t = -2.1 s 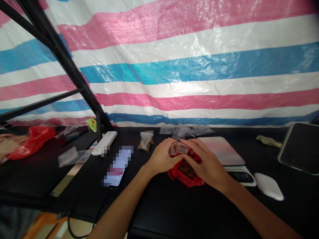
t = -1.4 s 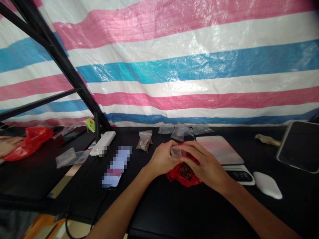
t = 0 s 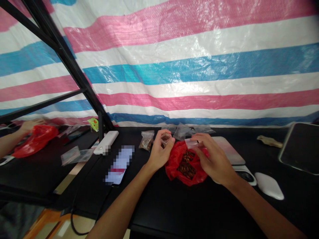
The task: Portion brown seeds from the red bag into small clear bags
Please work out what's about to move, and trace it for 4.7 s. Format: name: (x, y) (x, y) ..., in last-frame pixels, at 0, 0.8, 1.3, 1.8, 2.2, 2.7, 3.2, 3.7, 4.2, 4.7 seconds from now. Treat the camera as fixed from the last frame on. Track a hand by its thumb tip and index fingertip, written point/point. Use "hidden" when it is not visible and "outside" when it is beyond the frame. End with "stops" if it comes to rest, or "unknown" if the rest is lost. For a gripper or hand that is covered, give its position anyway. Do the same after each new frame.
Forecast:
small clear plastic measuring cup: (191, 143) (190, 160) (189, 165) (186, 163) (185, 162) (182, 159) (182, 159) (188, 155) (188, 151) (181, 157)
small clear zip bag: (166, 141) (163, 139) (175, 189) (167, 172) (166, 168) (167, 168) (167, 164) (162, 163) (182, 152) (177, 158)
left hand: (174, 138)/(171, 134) (170, 140)/(165, 136) (181, 180)/(174, 183) (174, 165)/(166, 165) (176, 165)/(165, 163) (175, 168)/(167, 164) (176, 165)/(170, 159) (166, 159)/(162, 152) (187, 156)/(183, 148) (185, 162)/(180, 152)
right hand: (195, 146)/(190, 141) (192, 160)/(187, 160) (192, 169)/(189, 167) (190, 171)/(186, 162) (190, 167)/(183, 161) (183, 165)/(180, 157) (184, 163)/(180, 156) (188, 157)/(182, 150) (190, 153)/(182, 143) (183, 163)/(177, 151)

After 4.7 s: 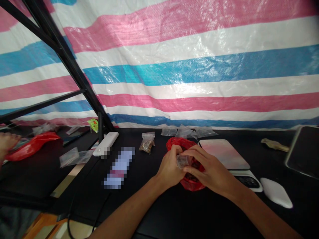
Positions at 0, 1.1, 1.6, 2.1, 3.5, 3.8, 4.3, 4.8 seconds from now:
small clear plastic measuring cup: (183, 161) (190, 148) (192, 151) (188, 157) (190, 166) stops
small clear zip bag: (178, 161) (179, 156) (179, 155) (178, 154) (214, 148) (214, 148) (219, 151) (219, 150)
left hand: (188, 166)/(182, 155) (183, 160)/(181, 150) (176, 157)/(180, 154) (176, 156)/(178, 154) (173, 152)/(179, 155) (174, 152)/(178, 152) (164, 145)/(168, 148) (160, 144)/(166, 146)
right hand: (185, 167)/(179, 155) (193, 154)/(192, 145) (195, 155)/(190, 147) (192, 161)/(187, 150) (218, 149)/(210, 139) (215, 147)/(205, 135) (230, 142)/(216, 132) (225, 155)/(211, 142)

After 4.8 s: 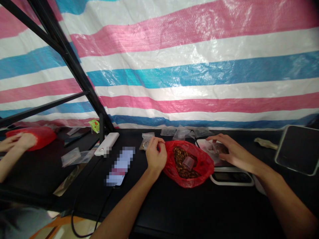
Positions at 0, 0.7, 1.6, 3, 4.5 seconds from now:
small clear zip bag: (214, 149) (195, 151) (193, 151) (210, 146) (215, 147)
right hand: (221, 153)/(207, 141) (202, 152)/(187, 138) (196, 151)/(186, 138) (211, 147)/(205, 139) (223, 141)/(213, 135)

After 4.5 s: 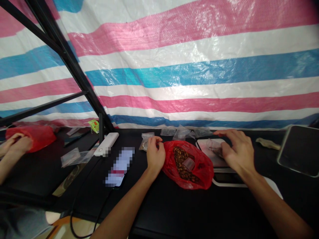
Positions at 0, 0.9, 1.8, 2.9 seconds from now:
small clear zip bag: (215, 147) (215, 147) (215, 147) (183, 153)
left hand: (158, 144)/(162, 141) (158, 143)/(161, 142) (157, 144)/(162, 142) (187, 157)/(188, 149)
right hand: (224, 142)/(214, 135) (217, 150)/(208, 129) (220, 152)/(208, 131) (189, 157)/(189, 140)

